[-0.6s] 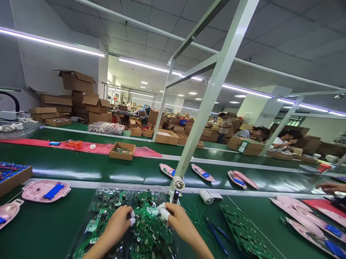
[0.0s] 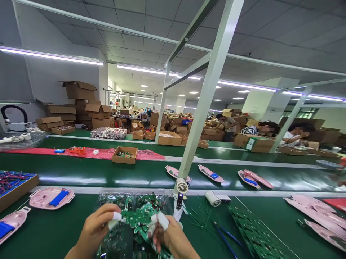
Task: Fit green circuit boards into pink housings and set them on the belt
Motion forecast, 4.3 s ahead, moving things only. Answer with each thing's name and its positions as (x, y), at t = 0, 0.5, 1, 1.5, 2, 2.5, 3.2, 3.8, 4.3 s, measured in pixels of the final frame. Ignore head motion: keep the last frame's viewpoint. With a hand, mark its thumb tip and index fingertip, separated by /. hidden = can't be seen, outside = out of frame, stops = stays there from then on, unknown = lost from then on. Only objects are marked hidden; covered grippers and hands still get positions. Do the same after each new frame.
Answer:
green circuit board: (139, 219) (129, 224) (109, 221) hidden hidden hidden hidden hidden hidden
green circuit board: hidden hidden hidden (147, 231) (164, 233) (145, 215) (111, 216) (112, 214) hidden
left hand: (117, 219)/(120, 222) (120, 226)/(120, 229) (105, 213)/(112, 214) (112, 217)/(120, 209) (151, 237)/(154, 231) (137, 220)/(135, 219) (105, 214)/(104, 211) (107, 211)/(108, 218) (103, 213)/(107, 207)
right hand: (155, 213)/(152, 226) (131, 223)/(139, 233) (114, 208)/(121, 214) (143, 187)/(145, 193) (182, 224)/(177, 222) (150, 222)/(152, 225) (119, 206)/(127, 212) (113, 198)/(117, 214) (131, 189)/(133, 193)

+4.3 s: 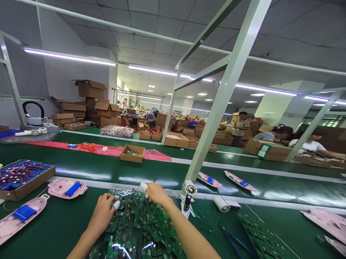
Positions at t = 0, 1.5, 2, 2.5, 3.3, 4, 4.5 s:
green circuit board: hidden (147, 219) (132, 218) (120, 205) hidden hidden hidden
green circuit board: hidden hidden hidden hidden (154, 235) (123, 209) (124, 200)
left hand: (114, 207)/(118, 202) (137, 211)/(136, 206) (127, 211)/(125, 224) (109, 200)/(111, 201) (143, 233)/(140, 232) (116, 207)/(118, 207) (106, 209)/(109, 198)
right hand: (141, 187)/(143, 191) (155, 219)/(159, 229) (139, 208)/(143, 218) (129, 195)/(129, 204) (164, 236)/(168, 242) (125, 198)/(130, 207) (135, 192)/(136, 199)

